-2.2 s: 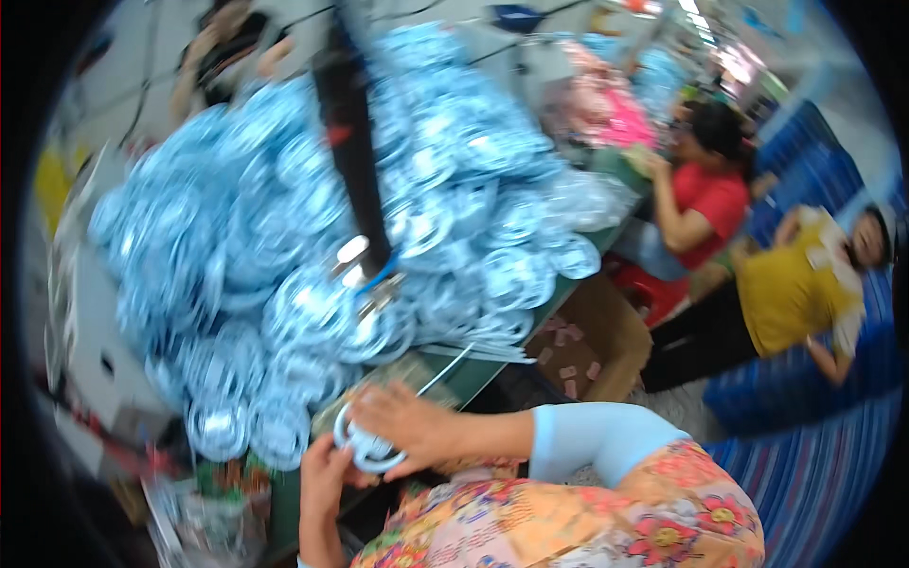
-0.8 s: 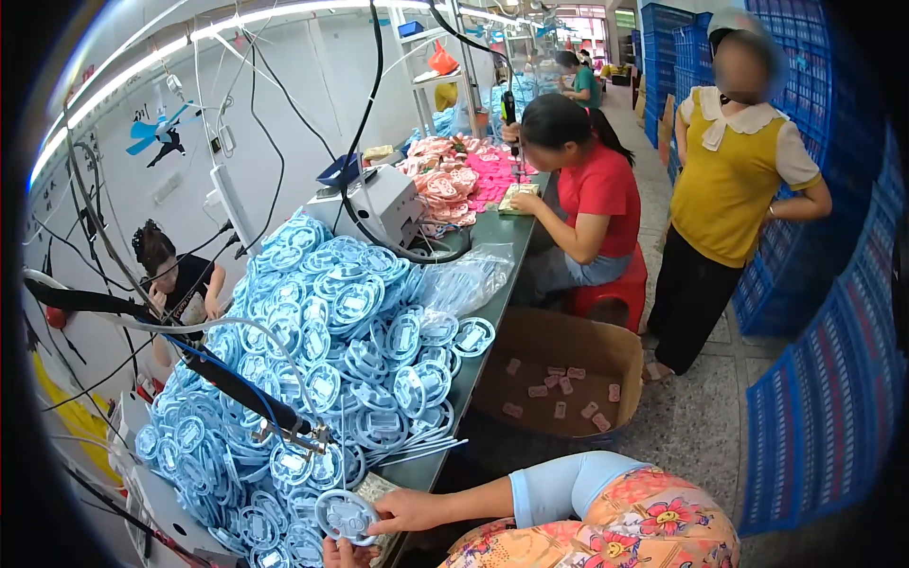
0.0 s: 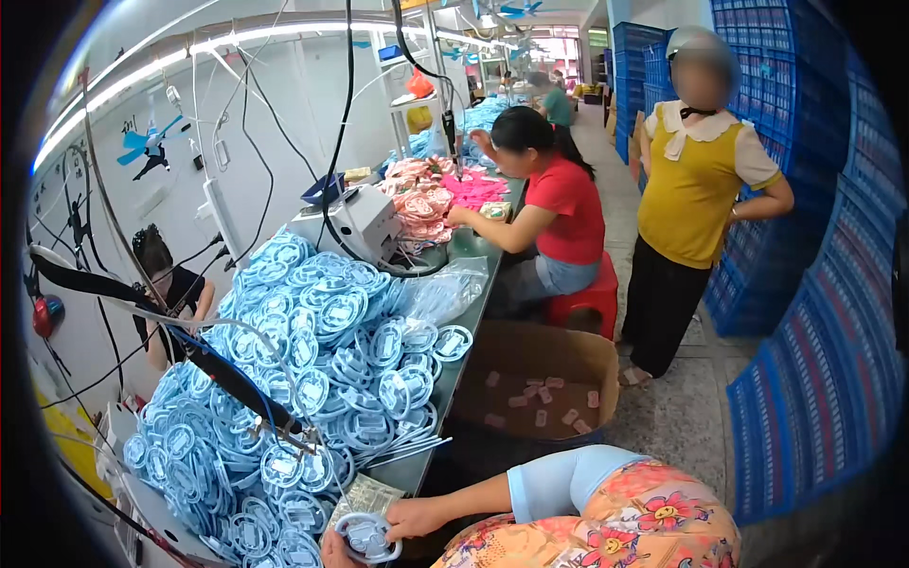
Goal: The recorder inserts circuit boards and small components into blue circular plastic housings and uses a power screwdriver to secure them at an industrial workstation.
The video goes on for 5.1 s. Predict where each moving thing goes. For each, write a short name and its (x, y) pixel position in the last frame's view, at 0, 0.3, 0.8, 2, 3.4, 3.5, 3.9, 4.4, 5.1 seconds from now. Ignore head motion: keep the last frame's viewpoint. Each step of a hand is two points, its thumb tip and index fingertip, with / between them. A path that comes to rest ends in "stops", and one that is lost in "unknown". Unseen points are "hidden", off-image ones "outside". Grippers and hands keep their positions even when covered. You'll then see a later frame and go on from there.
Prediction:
blue circular plastic housing with stick: (366, 538) (365, 535) (363, 540) (366, 525) (364, 524) (364, 524) (362, 524) (345, 520) (362, 532)
left hand: (347, 540)/(345, 525) (337, 534)/(341, 522) (333, 533)/(343, 526) (364, 538)/(351, 524) (351, 540)/(346, 539) (351, 540)/(345, 539) (343, 542)/(345, 543) (344, 544)/(336, 542) (377, 552)/(347, 534)
right hand: (386, 539)/(404, 539) (384, 537)/(401, 539) (368, 528)/(390, 533) (376, 506)/(368, 493) (377, 507)/(371, 499) (377, 506)/(371, 499) (379, 508)/(373, 501) (363, 513)/(348, 500) (388, 529)/(380, 525)

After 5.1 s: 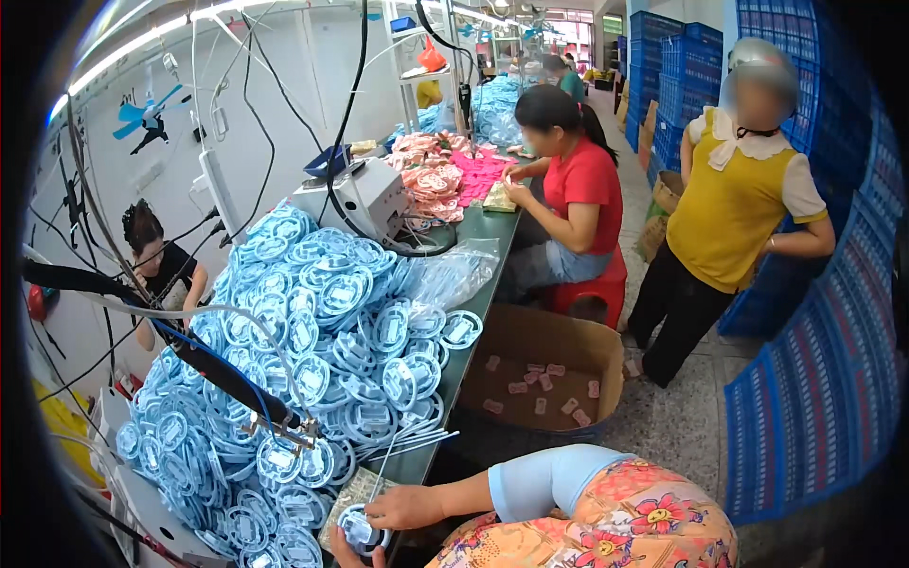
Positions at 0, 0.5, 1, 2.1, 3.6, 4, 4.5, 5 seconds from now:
black power screwdriver: (227, 375) (227, 375) (218, 379) (216, 448) (212, 471) (212, 473) (209, 477) (191, 458)
left hand: (377, 548)/(347, 530) (379, 545)/(344, 524) (381, 544)/(345, 523) (391, 538)/(337, 522) (400, 546)/(335, 534) (398, 546)/(337, 535) (399, 548)/(336, 536) (386, 552)/(331, 537)
right hand: (389, 525)/(381, 521) (313, 453)/(300, 431) (256, 423)/(239, 389) (217, 459)/(204, 431) (213, 490)/(211, 469) (209, 492)/(205, 466) (205, 496)/(200, 471) (215, 493)/(206, 463)

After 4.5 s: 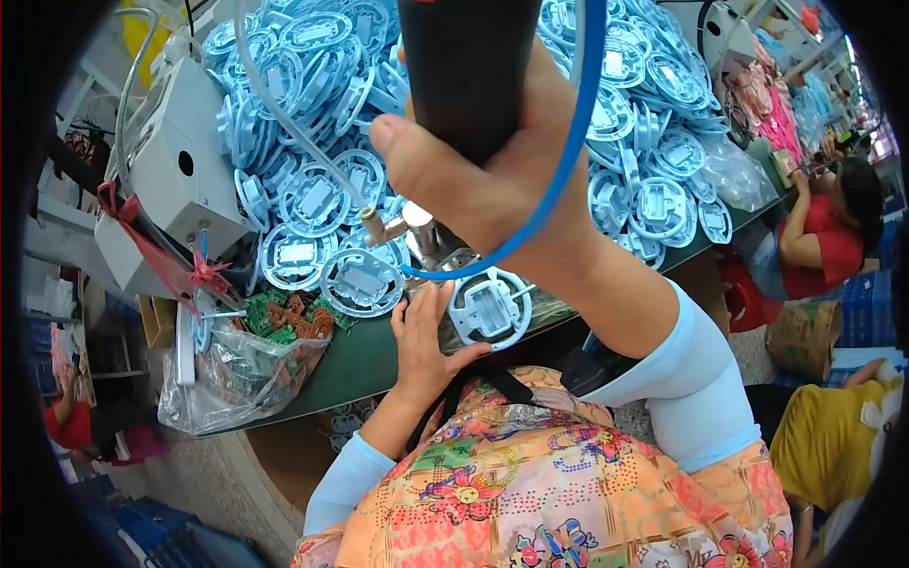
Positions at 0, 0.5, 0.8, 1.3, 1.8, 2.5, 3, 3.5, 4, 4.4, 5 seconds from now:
blue circular plastic housing with stick: (490, 308) (466, 296) (470, 296) (495, 306) (507, 300) (507, 302) (502, 300) (502, 301) (494, 288) stops
black power screwdriver: (466, 92) (408, 35) outside (530, 41) (550, 116) (437, 125) (602, 94) (576, 105) (621, 109) (601, 123) (594, 150)
left hand: (485, 349)/(439, 287) (455, 333)/(420, 276) (450, 324)/(437, 280) (479, 329)/(460, 286) (490, 342)/(467, 291) (492, 342)/(467, 292) (498, 342)/(478, 278) (499, 342)/(484, 282) (498, 327)/(472, 266) (497, 329)/(475, 267) (498, 330)/(477, 280)
right hand: (370, 122)/(418, 66) (380, 130)/(416, 68) (429, 106)/(484, 22) (447, 156)/(491, 65) (439, 164)/(456, 73) (378, 225)/(409, 141) (527, 95)/(551, 33) (509, 144)/(561, 85) (557, 137)/(585, 57) (533, 156)/(573, 95) (501, 221)/(528, 88)

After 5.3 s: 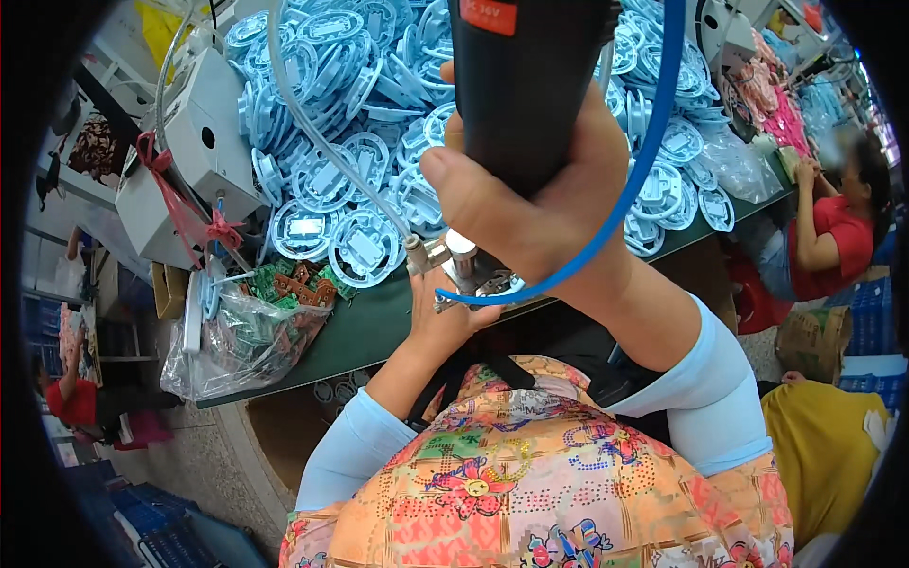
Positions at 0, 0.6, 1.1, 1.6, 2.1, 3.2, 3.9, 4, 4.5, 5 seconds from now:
blue circular plastic housing with stick: (487, 281) (486, 273) (480, 263) (479, 264) (473, 264) (477, 279) (412, 251) (422, 251) (398, 330) (403, 394)
black power screwdriver: (518, 114) (514, 88) (588, 65) (595, 61) (583, 74) outside stops
left hand: (498, 306)/(479, 257) (489, 311)/(466, 256) (504, 306)/(514, 267) (505, 305)/(519, 266) (503, 307)/(517, 282) (471, 317)/(459, 263) (407, 263)/(425, 258) (406, 260)/(431, 257) (396, 348)/(427, 313) (397, 431)/(400, 380)
right hand: (437, 171)/(453, 79) (434, 146)/(470, 73) (516, 70)/(547, 27) (525, 64)/(559, 20) (509, 90)/(535, 32) (774, 145)/(784, 116) (487, 297)/(493, 254) (477, 295)/(480, 250) (453, 319)/(442, 297) (476, 275)/(477, 257)

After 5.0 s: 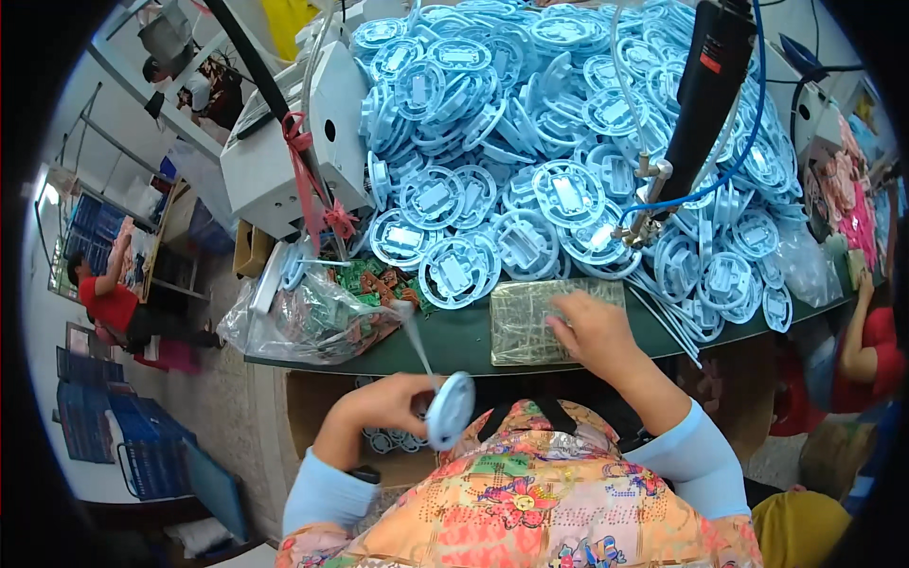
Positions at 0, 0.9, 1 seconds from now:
left hand: (434, 441)/(451, 397) (419, 315)/(423, 299) (421, 313)/(425, 297)
right hand: (549, 324)/(553, 308) (524, 255)/(502, 206) (525, 258)/(504, 206)

